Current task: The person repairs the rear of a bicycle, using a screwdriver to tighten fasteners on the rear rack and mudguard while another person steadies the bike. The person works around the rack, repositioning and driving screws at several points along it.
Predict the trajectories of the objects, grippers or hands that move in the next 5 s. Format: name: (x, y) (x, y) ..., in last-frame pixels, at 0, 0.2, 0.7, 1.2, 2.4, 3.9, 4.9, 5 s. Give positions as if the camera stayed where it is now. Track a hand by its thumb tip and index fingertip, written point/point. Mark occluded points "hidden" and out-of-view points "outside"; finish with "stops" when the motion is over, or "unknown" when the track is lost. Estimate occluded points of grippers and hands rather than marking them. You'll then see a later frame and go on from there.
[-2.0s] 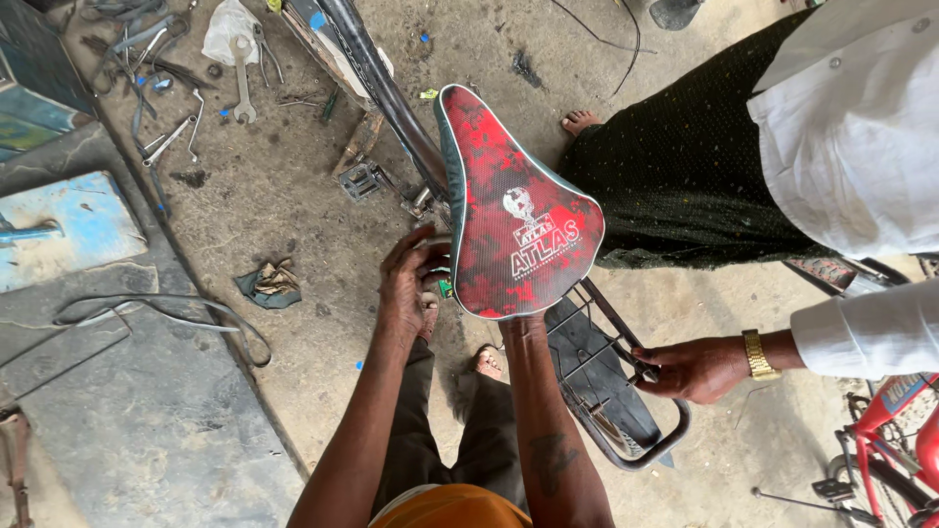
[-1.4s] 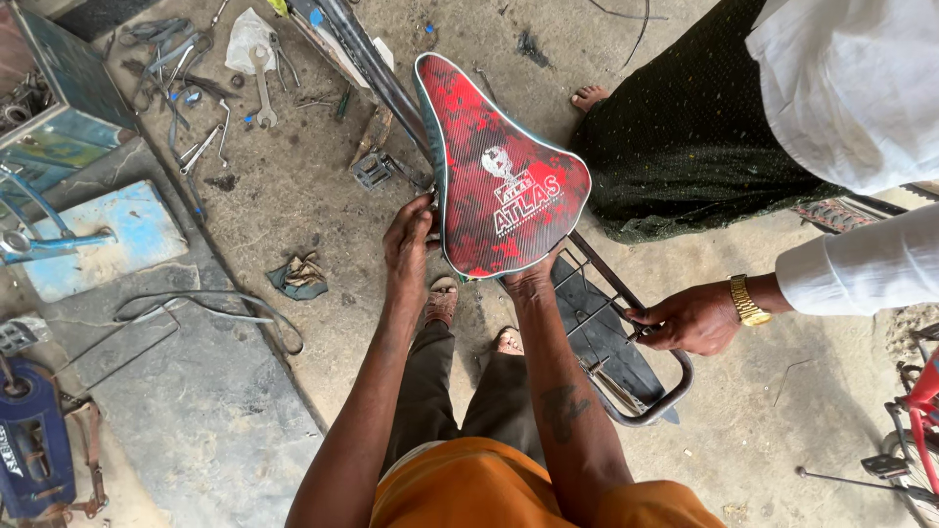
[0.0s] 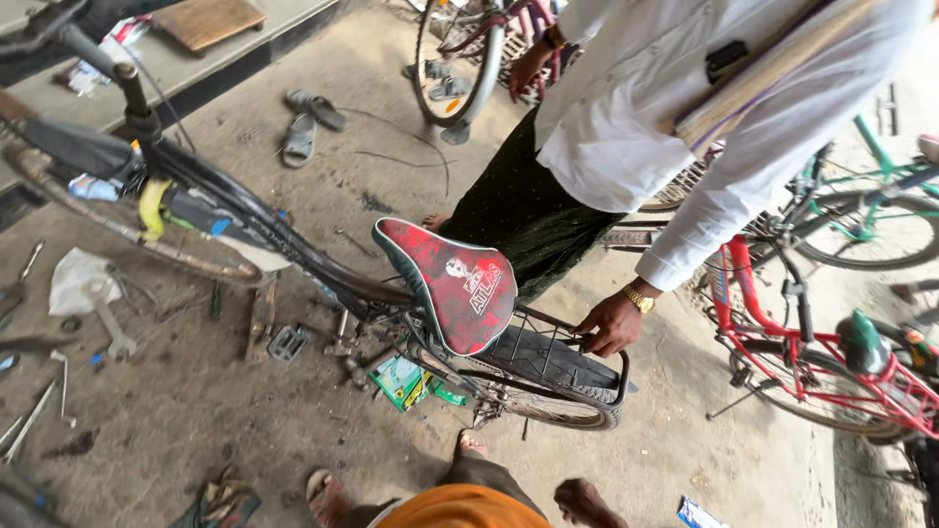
left hand: (265, 479)/(253, 469) (279, 485)/(271, 478) (262, 520)/(264, 506) outside outside outside outside outside
right hand: (547, 491)/(551, 499) outside (486, 496)/(486, 491) outside outside outside outside outside

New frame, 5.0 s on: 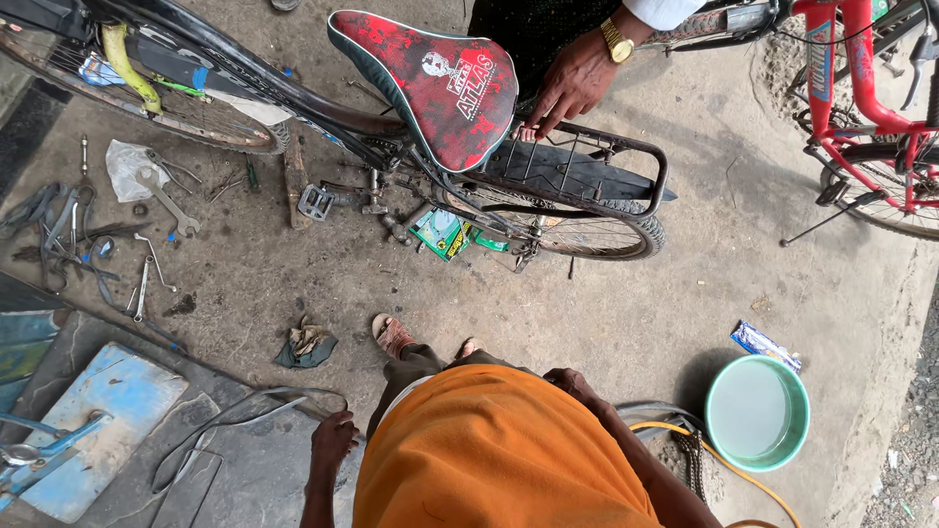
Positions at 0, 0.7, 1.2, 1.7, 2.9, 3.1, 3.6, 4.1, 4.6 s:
green-handled screwdriver: (251, 170) (251, 170) (251, 170) (251, 170) (251, 170) (263, 172) (265, 171) (270, 171) (230, 267)
left hand: (351, 416)/(354, 407) (373, 478)/(374, 469) (293, 382)/(291, 373) (307, 491)/(308, 484) (291, 304)/(287, 299) (310, 310)/(304, 305) (321, 355)/(339, 330) (343, 334)/(351, 325) (308, 323)/(311, 315)
right hand: (539, 382)/(539, 375) (538, 343)/(535, 346) (492, 135)/(495, 134) (297, 260)/(303, 259) (293, 184)/(284, 172) (292, 186)/(288, 175) (283, 165)/(293, 167) (294, 174)/(300, 175) (275, 279)/(277, 276)

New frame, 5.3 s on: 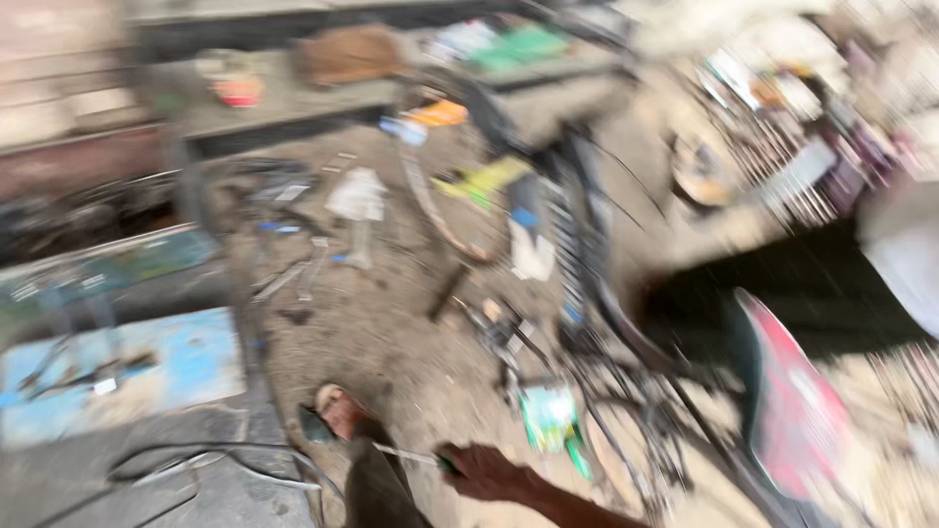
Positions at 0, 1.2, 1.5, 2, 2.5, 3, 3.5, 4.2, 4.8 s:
green-handled screwdriver: (425, 459) outside outside outside outside outside outside outside outside
left hand: (349, 482)/(348, 479) (695, 441)/(684, 422) (700, 430)/(691, 414) (732, 430)/(725, 411) (727, 429)/(723, 416) (768, 521)/(763, 506) (746, 484)/(737, 465) (773, 515)/(752, 495) (765, 507)/(753, 499)
right hand: (445, 479)/(440, 456) outside outside outside outside outside outside outside outside

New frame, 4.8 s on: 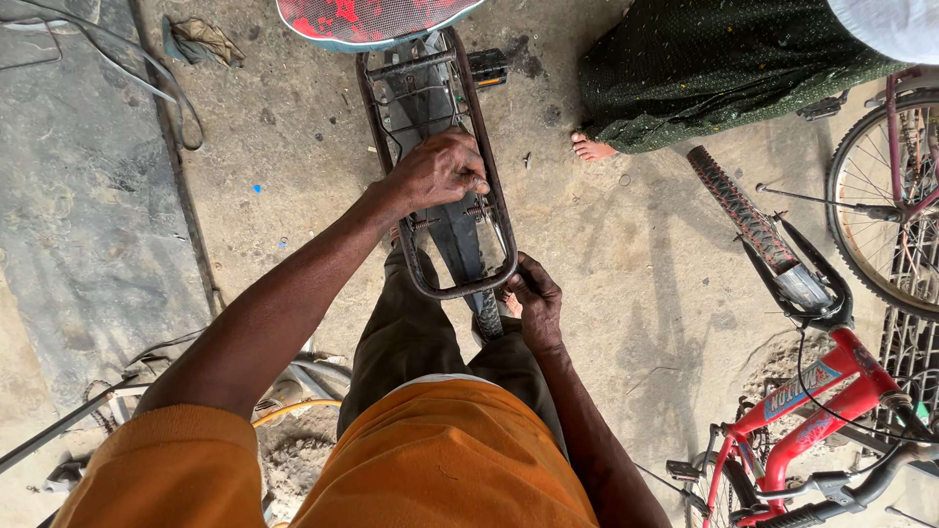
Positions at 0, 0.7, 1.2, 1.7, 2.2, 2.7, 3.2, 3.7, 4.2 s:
green-handled screwdriver: (509, 260) (512, 255) (517, 258) (528, 267) (538, 263) (534, 261) (535, 257) (534, 266) (558, 299)
left hand: (485, 194)/(481, 185) (488, 167)/(490, 161) (492, 156)/(502, 155) (480, 215)/(471, 185) (483, 219)/(489, 178) (462, 207)/(482, 171) (464, 204)/(483, 173) (467, 201)/(489, 171) (467, 201)/(491, 170)
right hand: (510, 274)/(512, 254) (516, 276)/(508, 255) (534, 288)/(521, 246) (524, 284)/(535, 254) (539, 284)/(542, 255) (528, 281)/(536, 253) (533, 277)/(538, 252) (533, 289)/(541, 262) (561, 329)/(572, 301)

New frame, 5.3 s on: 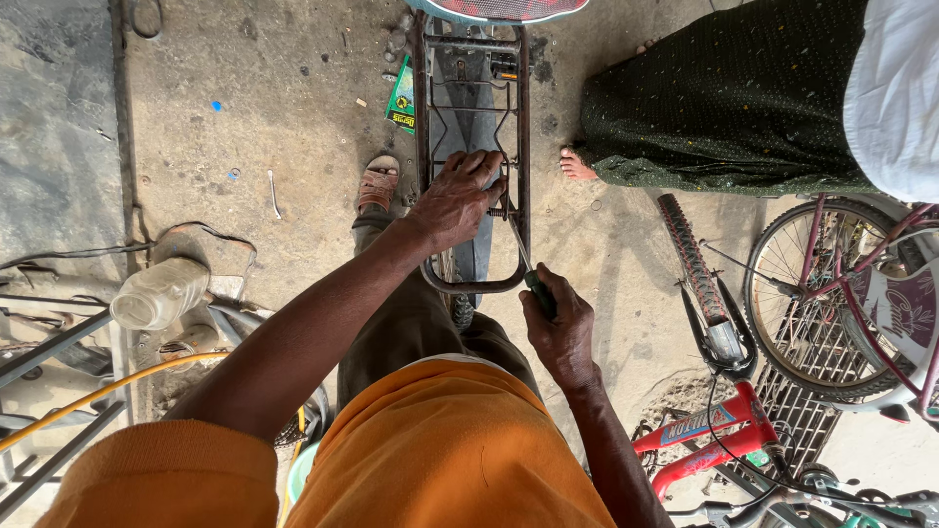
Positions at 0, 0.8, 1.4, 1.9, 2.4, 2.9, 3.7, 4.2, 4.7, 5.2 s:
green-handled screwdriver: (528, 268) (553, 234) (545, 187) (547, 207) (555, 227) (544, 215) (547, 222) (556, 213) (553, 221) (558, 208)
left hand: (472, 205)/(501, 181) (479, 194)/(495, 172) (461, 179)/(481, 145) (419, 176)/(385, 146) (459, 197)/(439, 203) (429, 127)/(429, 150) (451, 174)/(451, 181) (456, 176)/(451, 190) (455, 175)/(448, 191) (447, 165)/(439, 181)
right hand: (526, 293)/(540, 265) (574, 248)/(577, 243) (586, 173)/(578, 165) (564, 215)/(587, 194) (558, 243)/(585, 229) (552, 230)/(583, 218) (553, 227)/(578, 220) (567, 209)/(592, 212) (561, 226)/(592, 235) (568, 224)/(584, 209)

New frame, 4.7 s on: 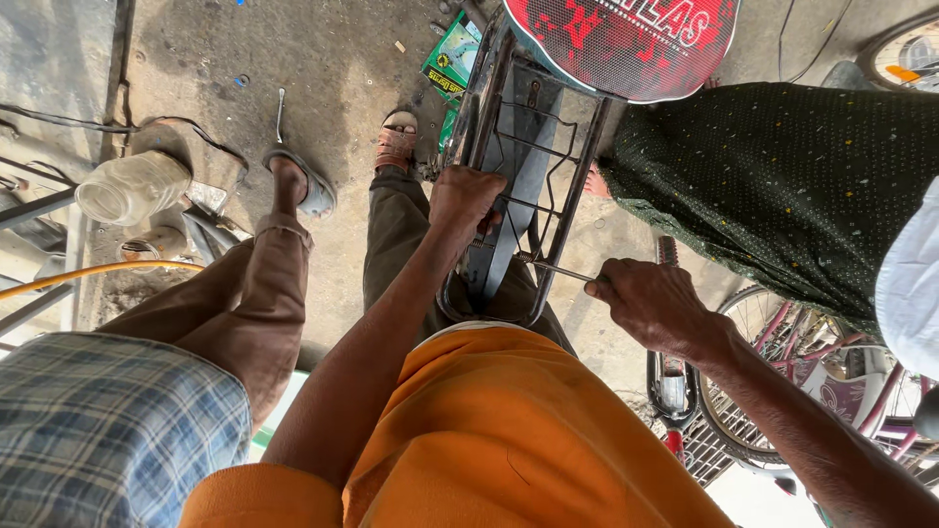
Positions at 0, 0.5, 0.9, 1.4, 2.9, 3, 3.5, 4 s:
green-handled screwdriver: (584, 277) (590, 261) (594, 261) (590, 264) (523, 305) (518, 310) (531, 318) (546, 309)
left hand: (498, 189)/(488, 206) (496, 185)/(486, 202) (493, 184)/(492, 206) (486, 191)/(490, 209) (482, 177)/(468, 191) (483, 177)/(469, 187) (481, 176)/(465, 186) (481, 193)/(475, 202)
right hand: (591, 287)/(616, 302) (596, 282)/(615, 270) (611, 279)/(616, 270) (610, 280)/(603, 268) (526, 340)/(529, 330) (519, 336)/(523, 326) (551, 352)/(540, 315) (564, 345)/(570, 281)

